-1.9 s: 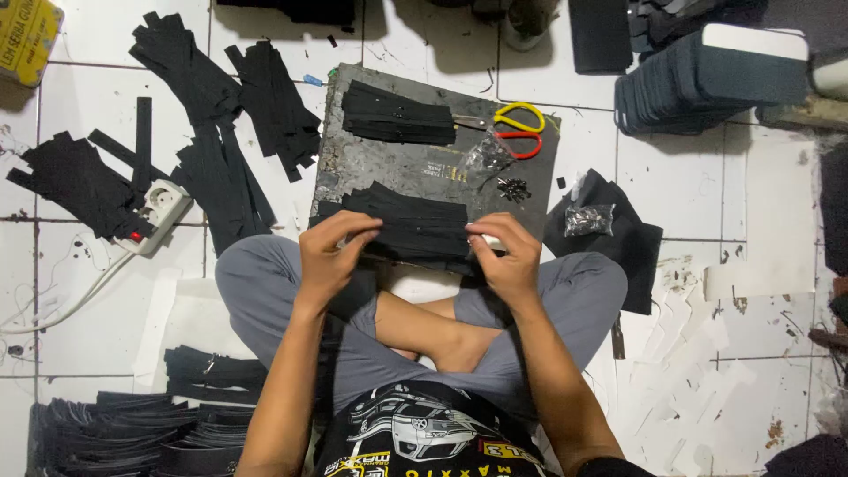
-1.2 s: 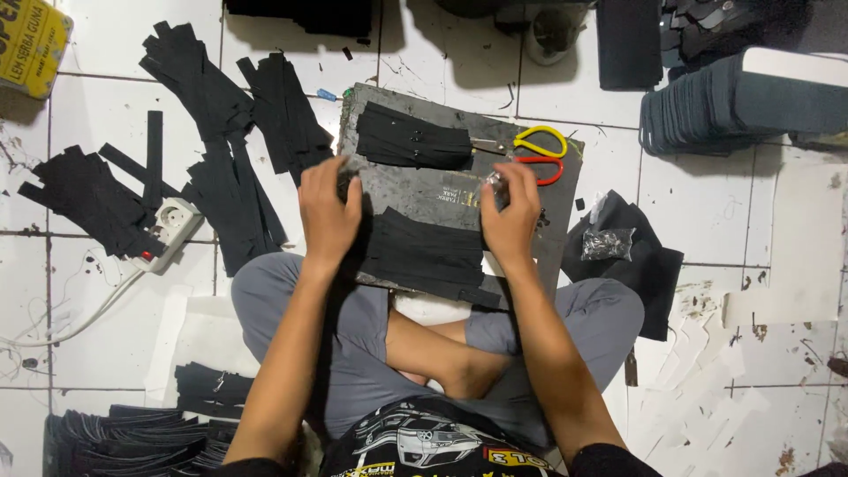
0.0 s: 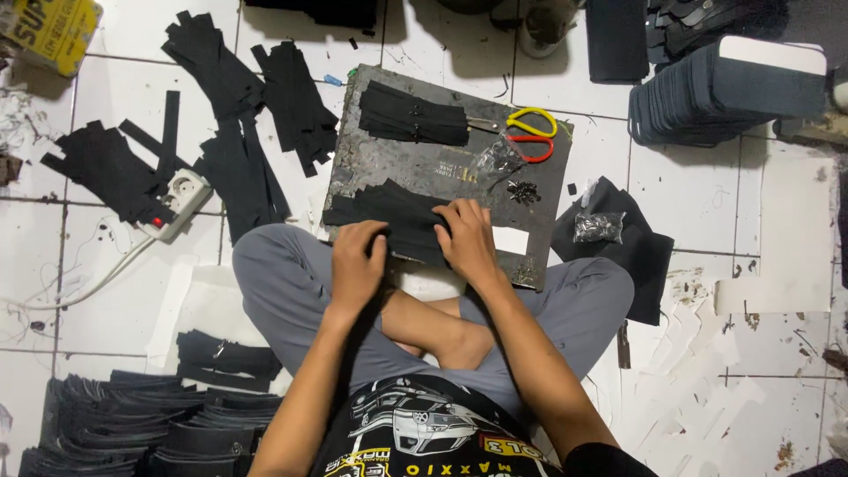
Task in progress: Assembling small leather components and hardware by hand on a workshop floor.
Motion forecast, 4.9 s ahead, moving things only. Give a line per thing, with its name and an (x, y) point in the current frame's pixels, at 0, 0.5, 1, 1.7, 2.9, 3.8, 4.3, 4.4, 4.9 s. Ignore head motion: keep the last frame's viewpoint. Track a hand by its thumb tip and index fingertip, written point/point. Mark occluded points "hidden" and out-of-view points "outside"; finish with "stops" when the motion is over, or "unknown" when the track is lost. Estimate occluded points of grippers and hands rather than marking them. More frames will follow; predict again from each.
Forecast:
black zipper strip: hidden (439, 217) (432, 259) (443, 274) (444, 268) (444, 264) (444, 262) (447, 260) (464, 263)
left hand: (381, 239)/(389, 227) (420, 241)/(425, 233) (426, 246)/(429, 245) (437, 270)/(438, 269) (438, 264)/(437, 260) (437, 259)/(440, 254) (443, 257)/(446, 253) (447, 257)/(450, 251) (462, 252)/(466, 249)
right hand: (435, 228)/(434, 212) (447, 233)/(449, 223) (439, 279)/(441, 267) (445, 270)/(446, 261) (455, 259)/(456, 255) (481, 251)/(479, 247) (500, 202)/(503, 194) (500, 201)/(501, 196) (508, 236)/(502, 230)

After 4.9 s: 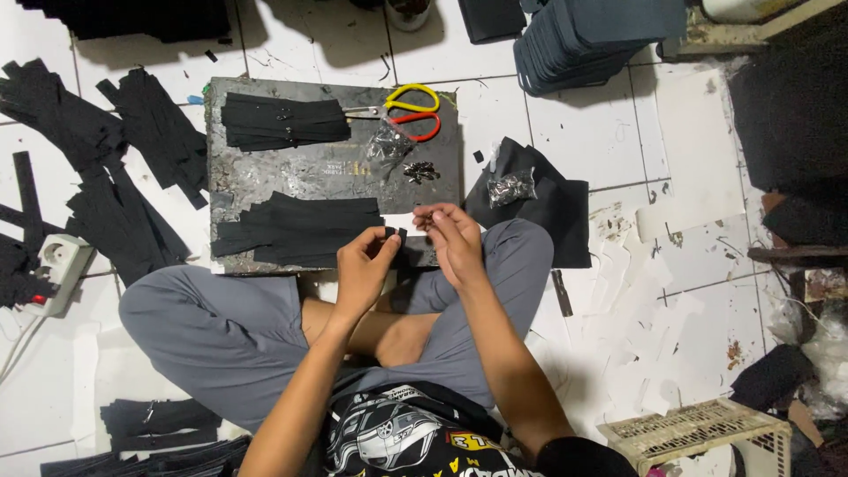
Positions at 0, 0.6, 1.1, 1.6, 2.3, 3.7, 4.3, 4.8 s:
black zipper strip: (399, 252) (369, 265) (361, 269) (364, 271) (370, 266) (370, 272) stops
small metal zipper slider: (427, 221) (386, 248) (385, 251) (383, 251) (382, 263) stops
left hand: (393, 241)/(397, 237) (358, 258)/(361, 250) (350, 265)/(351, 259) (354, 265)/(356, 259) (362, 267)/(364, 262) (372, 273)/(370, 268) stops
right hand: (436, 214)/(429, 208) (392, 251)/(391, 236) (390, 250)/(387, 241) (391, 257)/(386, 238) (393, 262)/(391, 248) (391, 264)/(388, 251) (385, 266)/(383, 256) (379, 271)/(380, 251)

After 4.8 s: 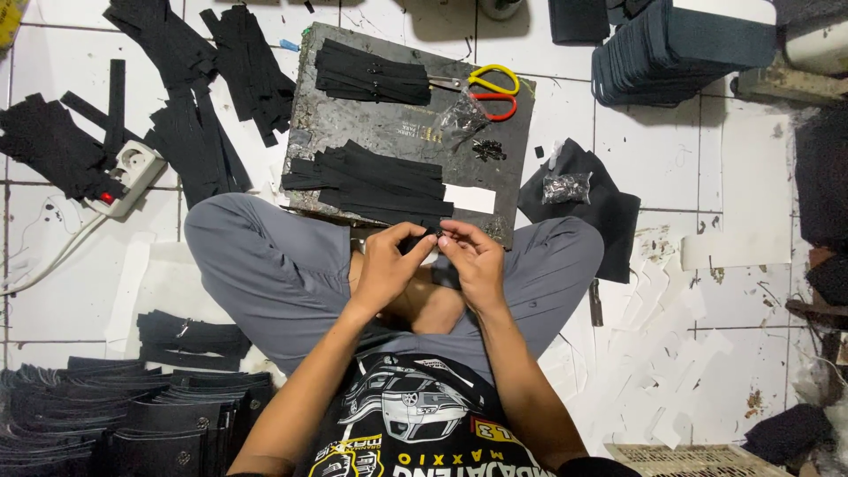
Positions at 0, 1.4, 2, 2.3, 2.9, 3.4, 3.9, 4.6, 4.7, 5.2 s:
right hand: (437, 242)/(441, 224) (439, 242)/(432, 237) (440, 238)/(438, 232) (443, 234)/(443, 224) (434, 235)/(433, 228) (433, 240)/(434, 235) (429, 227)/(429, 221) stops

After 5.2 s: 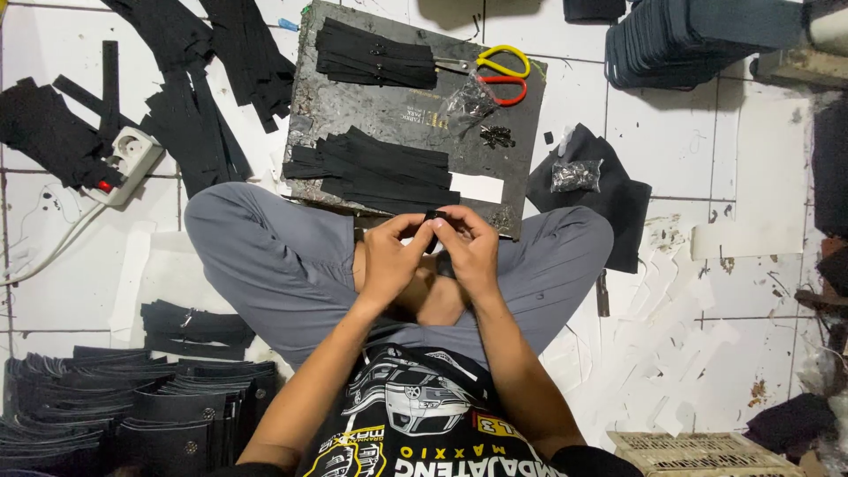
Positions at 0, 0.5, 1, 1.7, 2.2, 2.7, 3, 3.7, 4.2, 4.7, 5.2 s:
left hand: (429, 225)/(432, 222) (428, 229)/(433, 224) (431, 229)/(436, 228) (432, 232)/(436, 236) (432, 232)/(436, 236) (434, 230)/(438, 234) (433, 230)/(437, 233) (431, 231)/(434, 234) (430, 223)/(432, 220) (399, 202)/(404, 202) (415, 214)/(413, 218)

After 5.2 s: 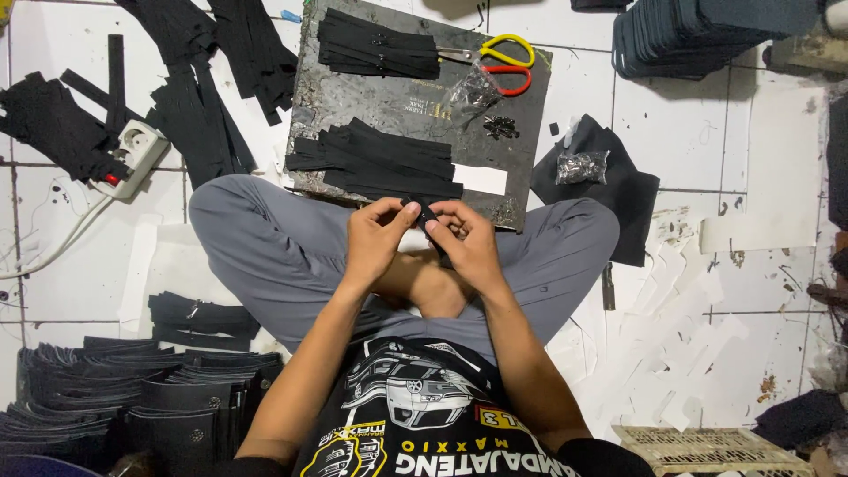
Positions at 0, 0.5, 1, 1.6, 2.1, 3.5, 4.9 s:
black zipper strip: (427, 221) (412, 215) (419, 216) (418, 220) (414, 213) (416, 170) (407, 54)
small metal zipper slider: hidden (417, 215) (420, 218) hidden hidden (416, 169) hidden
left hand: (417, 209)/(415, 214) (384, 194)/(390, 196) (405, 207)/(404, 214) (400, 204)/(402, 214) (408, 214)/(408, 222) (363, 173)/(357, 169) (409, 185)/(417, 172)
right hand: (432, 226)/(431, 211) (430, 229)/(426, 216) (430, 225)/(427, 207) (433, 227)/(425, 215) (424, 226)/(421, 221) (476, 174)/(483, 157) (442, 185)/(436, 183)

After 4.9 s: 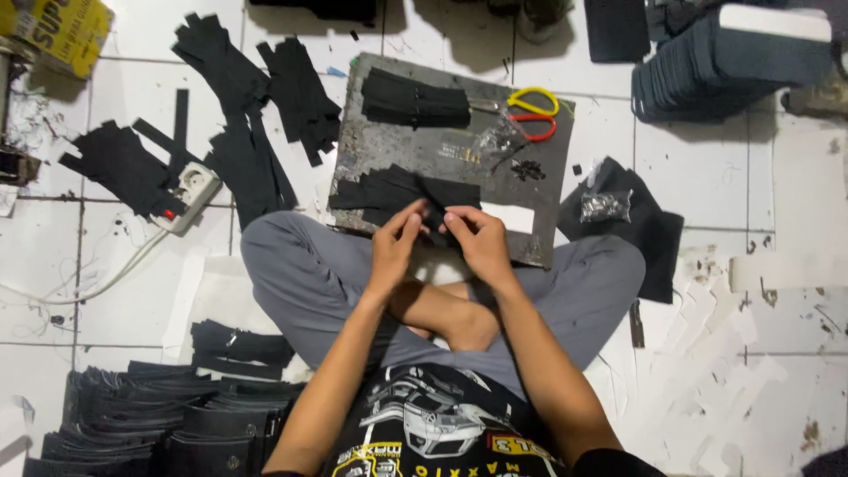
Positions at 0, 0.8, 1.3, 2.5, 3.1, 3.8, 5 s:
black zipper strip: (433, 212) (463, 279) (457, 273) (451, 264) (443, 258) (470, 236) (440, 251)
left hand: (417, 218)/(425, 206) (456, 266)/(458, 263) (452, 263)/(454, 264) (448, 260)/(448, 253) (439, 250)/(438, 245) (471, 224)/(472, 223) (432, 252)/(434, 248)
right hand: (448, 219)/(443, 216) (463, 266)/(464, 258) (458, 269)/(460, 256) (456, 257)/(456, 250) (502, 222)/(503, 216) (497, 189)/(501, 185) (464, 251)/(463, 239)

